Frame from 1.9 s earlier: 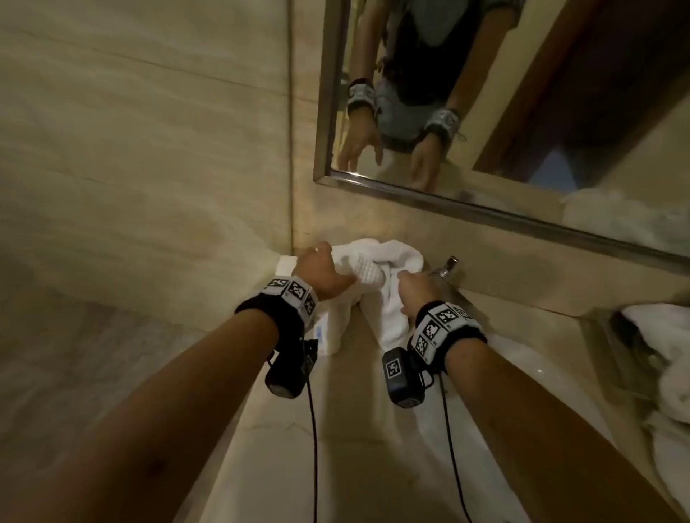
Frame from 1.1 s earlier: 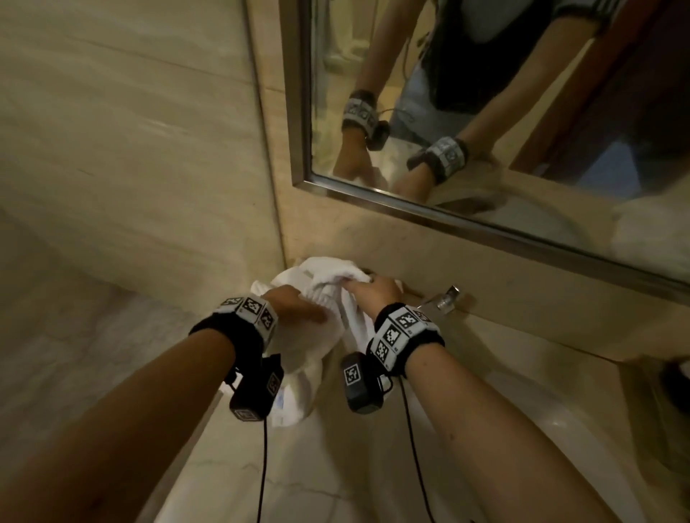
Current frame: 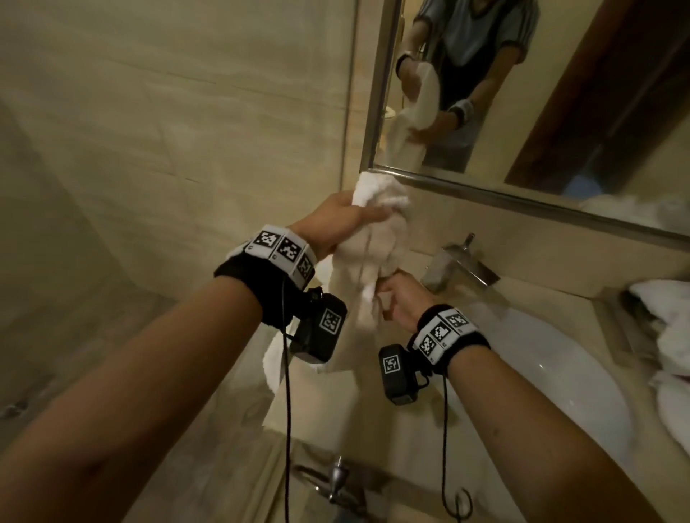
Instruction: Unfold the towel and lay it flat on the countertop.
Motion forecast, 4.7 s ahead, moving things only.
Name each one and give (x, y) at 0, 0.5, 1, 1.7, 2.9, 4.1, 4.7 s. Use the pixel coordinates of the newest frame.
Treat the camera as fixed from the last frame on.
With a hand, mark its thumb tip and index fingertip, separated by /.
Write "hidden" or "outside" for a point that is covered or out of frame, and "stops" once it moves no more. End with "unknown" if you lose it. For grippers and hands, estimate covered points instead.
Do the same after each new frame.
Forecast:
white textured towel: (358, 275) (331, 375) (312, 478) (340, 507) (342, 509) outside (337, 488)
left hand: (388, 213)/(388, 207) (385, 331)/(376, 323) (355, 364)/(379, 344) (349, 345)/(331, 376) (300, 372)/(303, 363) (248, 394)/(248, 371) (280, 388)/(258, 383)
right hand: (372, 292)/(363, 278) (343, 382)/(334, 368) (361, 492)/(333, 407) (394, 395)/(375, 392) (402, 444)/(406, 427) (421, 473)/(446, 449) (489, 414)/(465, 396)

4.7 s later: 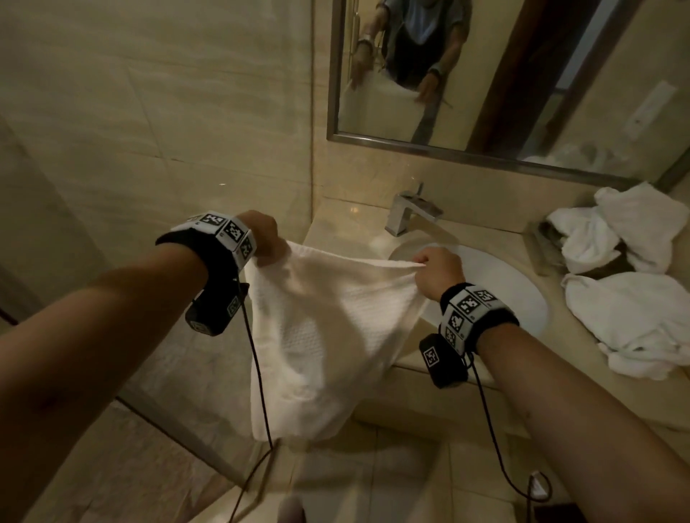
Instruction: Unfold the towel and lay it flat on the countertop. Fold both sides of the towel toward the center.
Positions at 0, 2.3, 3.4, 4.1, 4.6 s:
white textured towel: (323, 329) (338, 257) (338, 255) (338, 260) (334, 253)
left hand: (278, 263)/(262, 261) (321, 201)/(310, 193) (324, 198)/(318, 196) (315, 204)/(310, 216) (323, 201)/(320, 200)
right hand: (423, 272)/(408, 267) (371, 214)/(385, 199) (353, 213)/(374, 208) (337, 212)/(339, 197) (324, 211)/(325, 199)

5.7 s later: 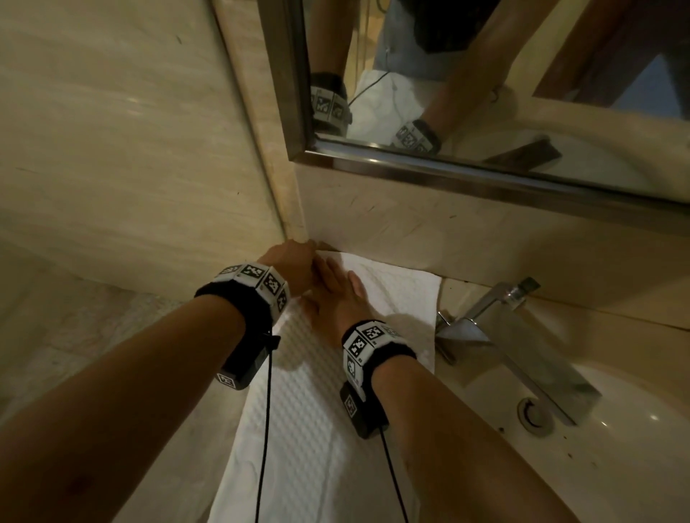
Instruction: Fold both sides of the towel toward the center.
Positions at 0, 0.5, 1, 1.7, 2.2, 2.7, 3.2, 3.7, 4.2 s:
white textured towel: (320, 399) (314, 407) (312, 422) (308, 437) (326, 461) (331, 397) (331, 388) (341, 388) (338, 387)
left hand: (310, 263)/(311, 247) (312, 297)/(295, 289) (294, 283)/(275, 280) (315, 257)/(300, 257) (373, 258)/(369, 266) (327, 288)/(305, 272) (288, 270)/(284, 269) (312, 261)/(301, 260) (328, 255)/(304, 237)
right hand: (308, 294)/(306, 259) (310, 297)/(311, 258) (305, 292)/(315, 255) (299, 297)/(315, 252) (355, 318)/(377, 281) (411, 313)/(422, 306) (412, 297)/(417, 289) (422, 274)/(424, 281) (413, 297)/(418, 296)

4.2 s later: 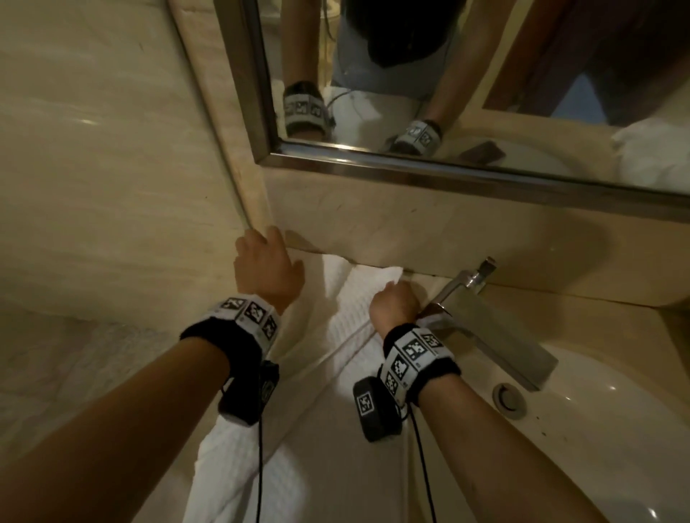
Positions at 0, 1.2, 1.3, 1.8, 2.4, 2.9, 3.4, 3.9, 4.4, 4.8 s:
white textured towel: (318, 388) (320, 396) (320, 398) (289, 462) (295, 492) (296, 506) outside outside outside outside
left hand: (300, 258)/(275, 242) (321, 306)/(312, 297) (321, 304)/(313, 295) (267, 358)/(253, 363) (266, 461)/(228, 414) outside/(229, 451) outside outside outside outside
right hand: (385, 293)/(390, 292) (385, 281)/(407, 262) (371, 284)/(386, 248) (290, 402)/(284, 351) (315, 404)/(305, 391) (320, 402)/(308, 386) (309, 467)/(320, 417) outside outside outside

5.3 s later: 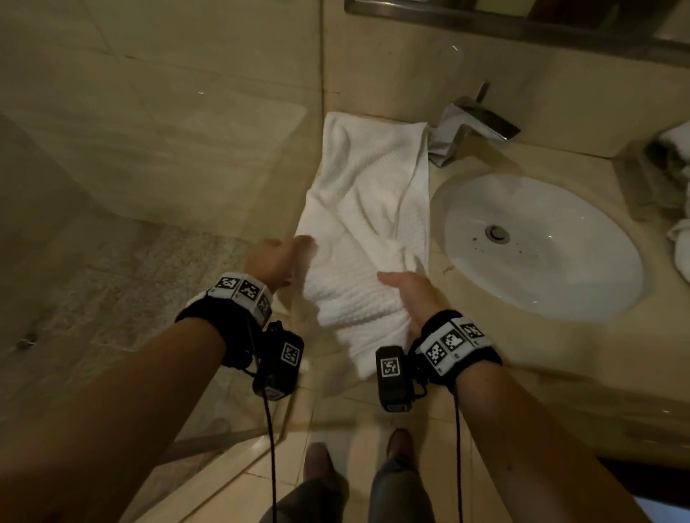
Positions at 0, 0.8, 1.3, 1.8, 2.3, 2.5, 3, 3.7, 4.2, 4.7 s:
white textured towel: (361, 237) (356, 253) (356, 256) (352, 256) (353, 257) (349, 256) (355, 252) (358, 257) (362, 257) (359, 249)
left hand: (310, 239)/(304, 259) (297, 260)/(286, 279) (289, 255)/(273, 252) (298, 290)/(290, 287) (307, 258)/(280, 259) (302, 269)/(267, 251) (297, 259)/(277, 253) (289, 254)/(281, 265) (303, 227)/(286, 234) (315, 191)/(298, 196)
right hand: (373, 276)/(376, 277) (413, 299)/(413, 295) (416, 308)/(410, 310) (385, 303)/(386, 299) (393, 302)/(389, 301) (393, 298)/(390, 294) (411, 293)/(418, 293) (421, 286)/(417, 287) (418, 268)/(424, 275) (409, 218)/(422, 233)

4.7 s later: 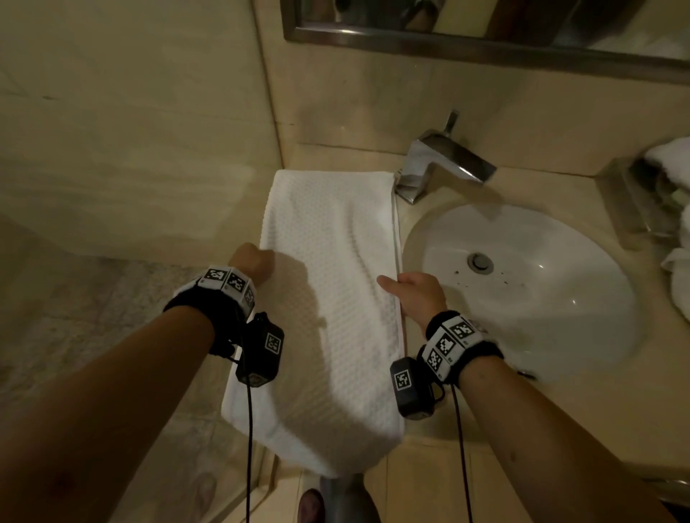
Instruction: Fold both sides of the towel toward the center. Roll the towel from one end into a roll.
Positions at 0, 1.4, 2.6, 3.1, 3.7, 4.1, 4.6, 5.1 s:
white textured towel: (327, 313) (330, 267) (330, 280) (326, 309) (318, 320) (319, 323) (321, 341) (315, 385)
left hand: (270, 252)/(252, 255) (285, 177)/(277, 178) (313, 218)/(302, 203) (277, 358)/(252, 333) (262, 417)/(246, 409) (265, 481)/(262, 454) outside/(255, 481) outside
right hand: (379, 276)/(396, 285) (376, 181)/(379, 177) (363, 236)/(359, 220) (374, 370)/(379, 351) (366, 469)/(369, 436) (367, 485)/(368, 478) (367, 507)/(369, 498) outside

